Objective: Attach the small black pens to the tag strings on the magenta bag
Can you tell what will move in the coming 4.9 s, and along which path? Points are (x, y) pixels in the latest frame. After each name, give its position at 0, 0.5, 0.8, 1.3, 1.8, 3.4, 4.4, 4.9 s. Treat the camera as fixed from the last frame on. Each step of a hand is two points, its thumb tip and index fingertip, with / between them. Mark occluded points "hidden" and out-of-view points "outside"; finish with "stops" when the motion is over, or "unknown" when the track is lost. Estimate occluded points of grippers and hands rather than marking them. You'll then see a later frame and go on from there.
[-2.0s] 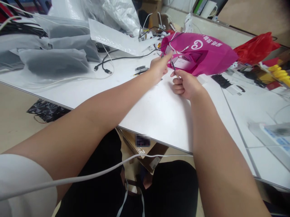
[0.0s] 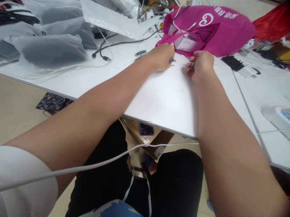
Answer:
small black pen: (172, 60) (189, 53) (187, 52) (181, 45) (181, 47) (172, 41) (169, 37) (168, 36)
small black pen: hidden hidden hidden (187, 63) (189, 63) (179, 64) (169, 64) (164, 65)
left hand: (170, 56)/(177, 55) (196, 49)/(194, 53) (187, 49)/(186, 50) (184, 39)/(181, 46) (185, 40)/(181, 45) (174, 37)/(175, 41) (175, 34)/(174, 40) (171, 30)/(171, 42)

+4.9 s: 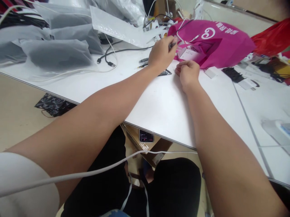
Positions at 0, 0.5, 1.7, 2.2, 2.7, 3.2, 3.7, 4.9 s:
small black pen: (172, 46) (173, 47) (184, 62) (188, 67) (189, 68) (189, 67) (189, 69) (191, 77)
left hand: (175, 41)/(175, 52) (176, 40)/(175, 55) (182, 60)/(182, 67) (185, 71)/(192, 67) (184, 69)/(194, 68) (187, 70)/(189, 69) (185, 76)/(189, 71) (185, 86)/(188, 83)

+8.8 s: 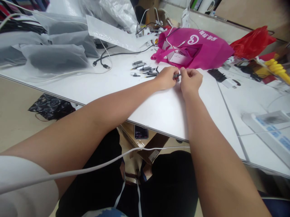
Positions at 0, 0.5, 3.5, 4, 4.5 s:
left hand: (171, 83)/(174, 79) (173, 82)/(177, 79) (176, 81)/(181, 77) stops
right hand: (181, 64)/(182, 75) (187, 65)/(188, 72) (182, 60)/(184, 71) unknown

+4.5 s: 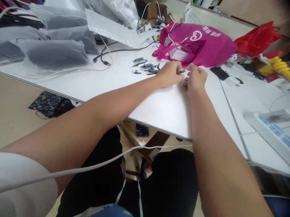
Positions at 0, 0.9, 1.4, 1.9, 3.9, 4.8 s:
small black pen: (180, 72) (181, 75) (179, 74) (179, 73) (172, 59) (173, 76)
left hand: (179, 79)/(182, 75) (177, 81)/(180, 76) (174, 80)/(176, 75) (175, 80)/(180, 75) (174, 64)/(170, 66) (170, 80)/(173, 78)

